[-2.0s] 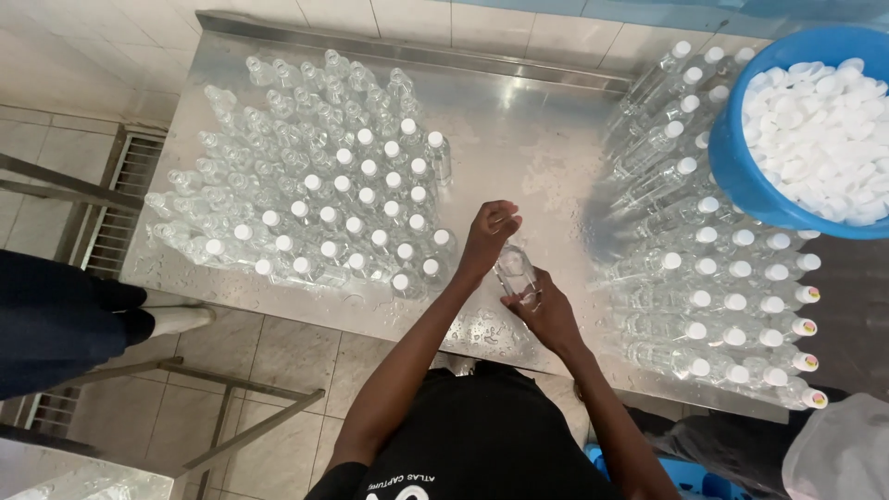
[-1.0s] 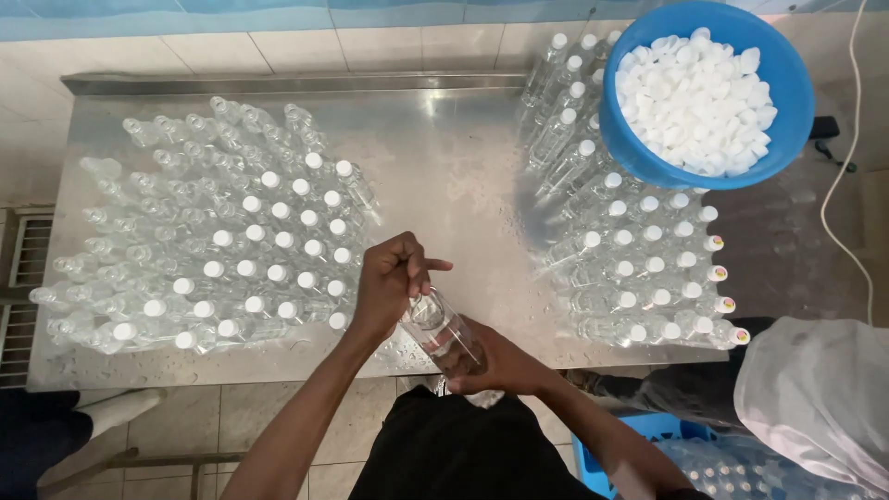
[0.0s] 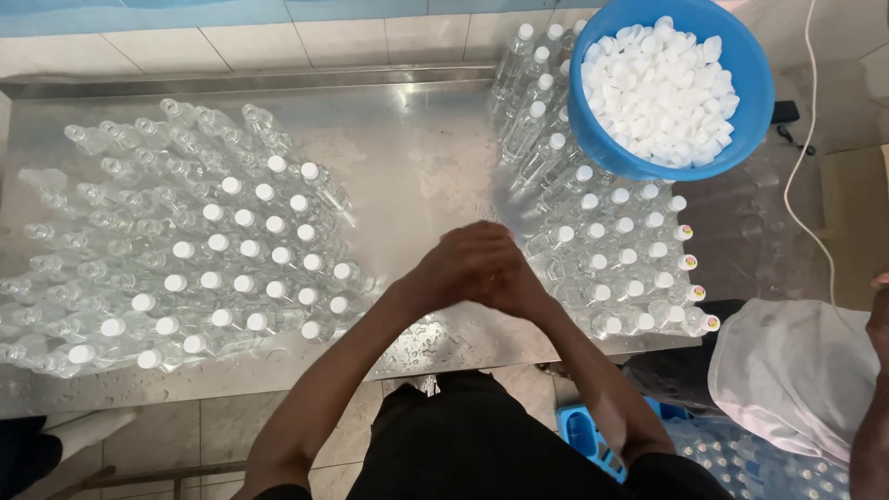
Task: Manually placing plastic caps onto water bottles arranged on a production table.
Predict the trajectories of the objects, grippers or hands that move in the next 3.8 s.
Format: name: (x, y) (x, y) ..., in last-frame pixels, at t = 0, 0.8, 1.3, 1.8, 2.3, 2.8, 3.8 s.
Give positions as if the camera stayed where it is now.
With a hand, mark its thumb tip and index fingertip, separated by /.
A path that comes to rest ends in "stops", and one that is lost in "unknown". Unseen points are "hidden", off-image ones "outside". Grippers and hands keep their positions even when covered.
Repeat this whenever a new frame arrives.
clear water bottle with white cap: (496, 265) (520, 172) (529, 188) stops
clear water bottle with white cap: (356, 279) (356, 279) (346, 277) (397, 275) (403, 322) (396, 318) (424, 277)
left hand: (503, 264)/(517, 260) (359, 381)/(378, 339) (290, 387)/(300, 353) (335, 281)/(332, 261) (352, 253)/(367, 214) (368, 249)/(358, 240) (363, 226)/(358, 230)
right hand: (433, 281)/(453, 241) (527, 183)/(523, 165) (349, 295)/(344, 264) (416, 306)/(421, 273) (449, 303)/(398, 333) (434, 298)/(397, 322) (470, 325)/(484, 279)

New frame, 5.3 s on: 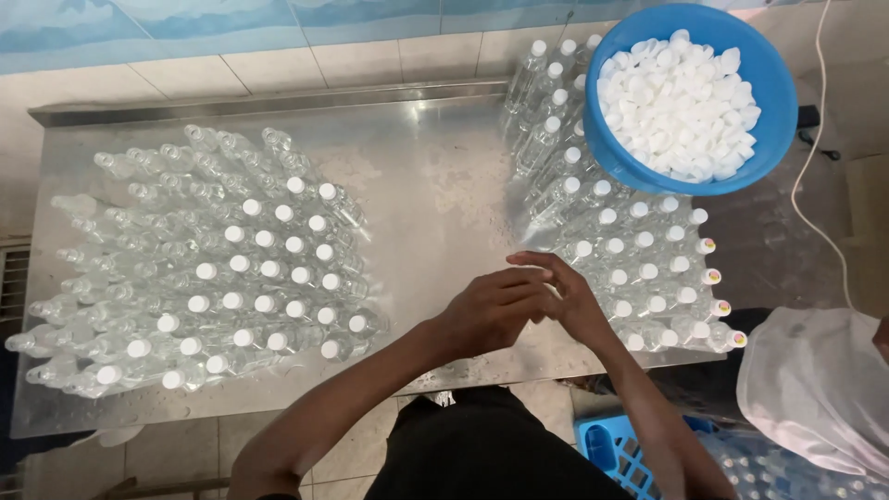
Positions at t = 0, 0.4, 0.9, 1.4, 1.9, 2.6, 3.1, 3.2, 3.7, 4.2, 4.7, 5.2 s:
clear water bottle with white cap: (539, 294) (507, 271) (558, 226) stops
clear water bottle with white cap: (368, 326) (368, 326) (368, 326) (361, 322) (424, 288) (455, 296) (441, 295) (440, 308) (428, 316) (433, 304) (427, 344) (416, 321)
left hand: (544, 299)/(552, 312) (512, 259)/(530, 238) (414, 352)/(429, 329) (331, 397)/(346, 365) (318, 387)/(319, 356) (376, 362)/(385, 336) (393, 297)/(397, 270) (407, 276)/(404, 245) (393, 244)/(397, 224) (390, 275)/(389, 260) (403, 270)/(418, 261) (363, 257)/(359, 260)
right hand: (520, 300)/(514, 256) (483, 289)/(501, 240) (572, 226)/(576, 204) (380, 349)/(372, 296) (426, 304)/(436, 290) (458, 305)/(465, 300) (437, 322)/(460, 282) (429, 330)/(456, 284) (436, 318)/(426, 310) (431, 317)/(442, 304) (449, 323)/(416, 335) (452, 353)/(454, 300)

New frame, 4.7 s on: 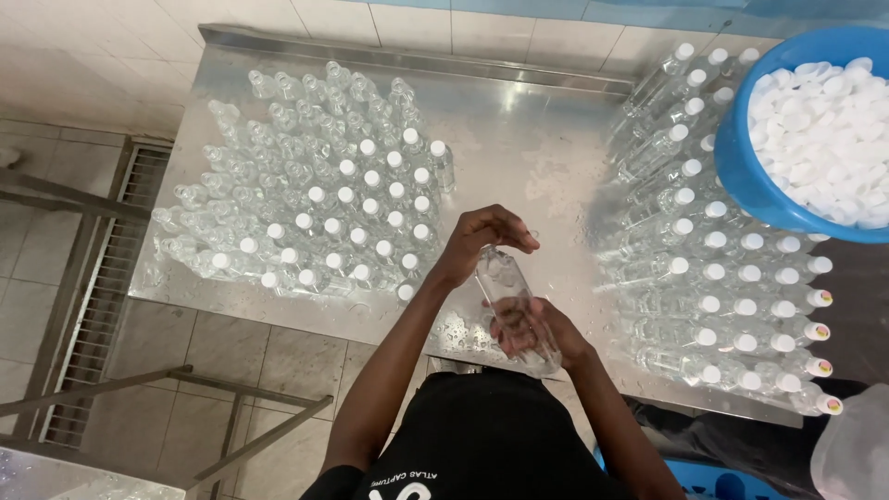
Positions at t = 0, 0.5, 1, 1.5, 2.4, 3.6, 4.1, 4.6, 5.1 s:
clear water bottle with white cap: (514, 308) (510, 284) (520, 282) (525, 298) (520, 269) (541, 354) (633, 301) (649, 290) (649, 290)
clear water bottle with white cap: (442, 167) (442, 167) (442, 167) (442, 167) (442, 167) (442, 167) (442, 167) (442, 167) (468, 179)
left hand: (505, 236)/(524, 229) (470, 216)/(468, 217) (467, 195)/(477, 168) (499, 227)/(504, 214) (527, 290)/(535, 255) (522, 366)/(555, 342) (563, 353)/(581, 300) (460, 361)/(457, 328) (447, 351)/(451, 328)
right hand: (530, 300)/(491, 305) (528, 327)/(538, 281) (560, 314)/(531, 292) (557, 313)/(508, 319) (579, 279)/(579, 265) (557, 356)/(574, 383) (636, 297)/(648, 287) (520, 240)/(530, 207) (457, 193)/(477, 132)

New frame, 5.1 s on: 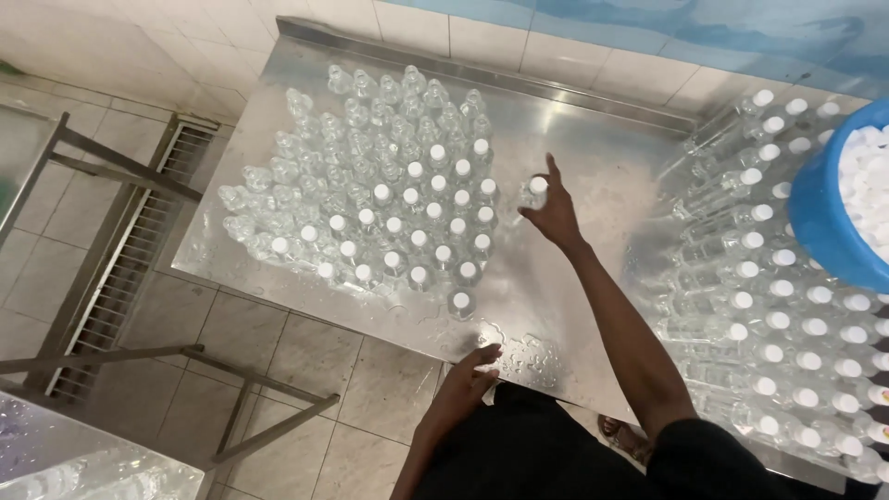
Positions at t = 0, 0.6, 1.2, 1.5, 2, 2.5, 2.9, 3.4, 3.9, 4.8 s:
clear water bottle with white cap: (529, 199) (566, 316) (549, 319) (562, 324) (572, 340) (568, 359) (575, 342) (575, 348) (560, 379) (588, 367)
left hand: (498, 369)/(501, 345) (582, 337)/(579, 312) (568, 329)/(564, 317) (575, 348)/(582, 319) (573, 366)/(588, 330) (571, 390)/(583, 347) (548, 345)/(587, 326) (555, 367)/(576, 329) (562, 404)/(576, 388) (600, 365)/(623, 367)
right hand: (517, 211)/(547, 154) (673, 277)/(645, 255) (644, 303)/(627, 296) (624, 289)/(617, 267) (622, 304)/(615, 285) (635, 328)/(608, 317) (622, 343)/(613, 361) (623, 341)/(605, 334) (633, 386)/(607, 352) (619, 394)/(618, 412)

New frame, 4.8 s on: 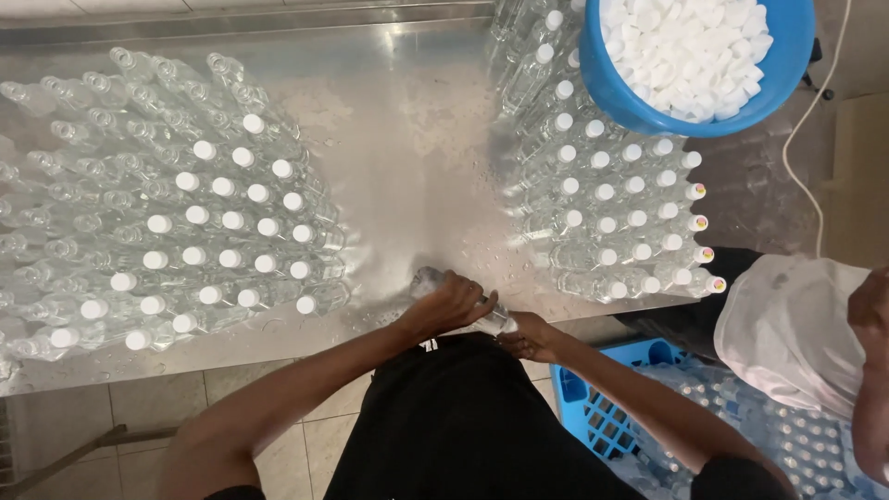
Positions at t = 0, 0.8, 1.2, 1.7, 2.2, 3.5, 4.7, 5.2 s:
clear water bottle with white cap: (465, 301) (565, 265) (559, 258) stops
clear water bottle with white cap: (321, 300) (321, 300) (321, 300) (356, 318) (376, 276) (357, 320) (435, 336) (522, 319)
left hand: (468, 299)/(489, 293) (442, 332)/(438, 295) (341, 355)/(326, 334) (359, 363)/(346, 295) (388, 285)/(388, 279) (356, 356)/(370, 325) (424, 357)/(434, 321) (498, 329)/(517, 295)
right hand: (499, 314)/(503, 330) (559, 260)/(572, 236) (319, 339)/(325, 283) (341, 337)/(387, 260) (451, 294)/(464, 271) (414, 226)/(415, 226) (477, 308)/(465, 315) (550, 312)/(553, 300)

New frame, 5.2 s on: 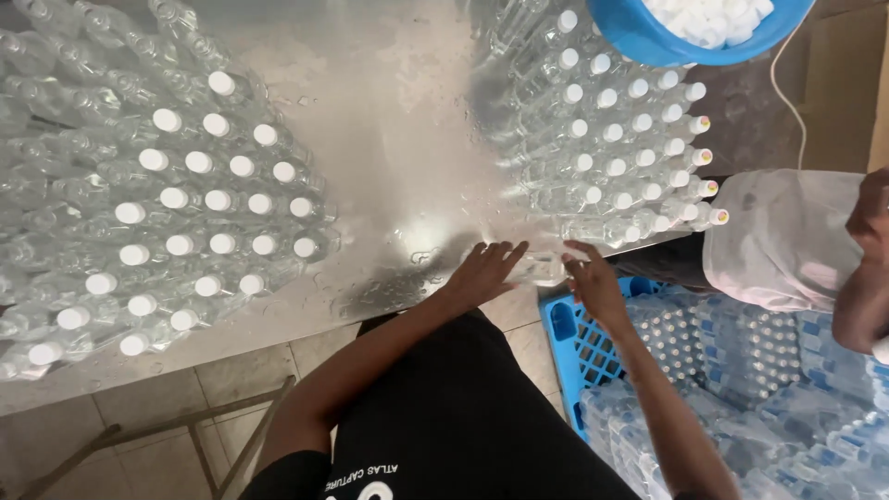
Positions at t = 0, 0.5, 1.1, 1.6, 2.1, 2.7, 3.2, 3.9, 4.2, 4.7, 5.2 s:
clear water bottle with white cap: (535, 268) (553, 220) (574, 235) stops
clear water bottle with white cap: (314, 247) (314, 247) (327, 273) (394, 243) (391, 253) (381, 297) (389, 314) (405, 258) (377, 254) (398, 266) (407, 291)
left hand: (509, 281)/(527, 245) (363, 302)/(343, 279) (348, 294)/(299, 263) (402, 248)/(405, 244) (399, 252)/(404, 250) (397, 310)/(405, 285) (405, 321)/(415, 308) (416, 281)/(395, 250) (395, 253)/(381, 252) (414, 294)/(402, 271) (421, 321)/(406, 286)
right hand: (565, 258)/(565, 245) (546, 232)/(561, 209) (335, 284)/(329, 222) (452, 226)/(477, 183) (452, 242)/(454, 219) (425, 263)/(400, 243) (436, 270)/(411, 261) (470, 192)/(459, 211) (480, 219)/(474, 221) (434, 238)/(414, 212) (447, 251)/(432, 242)

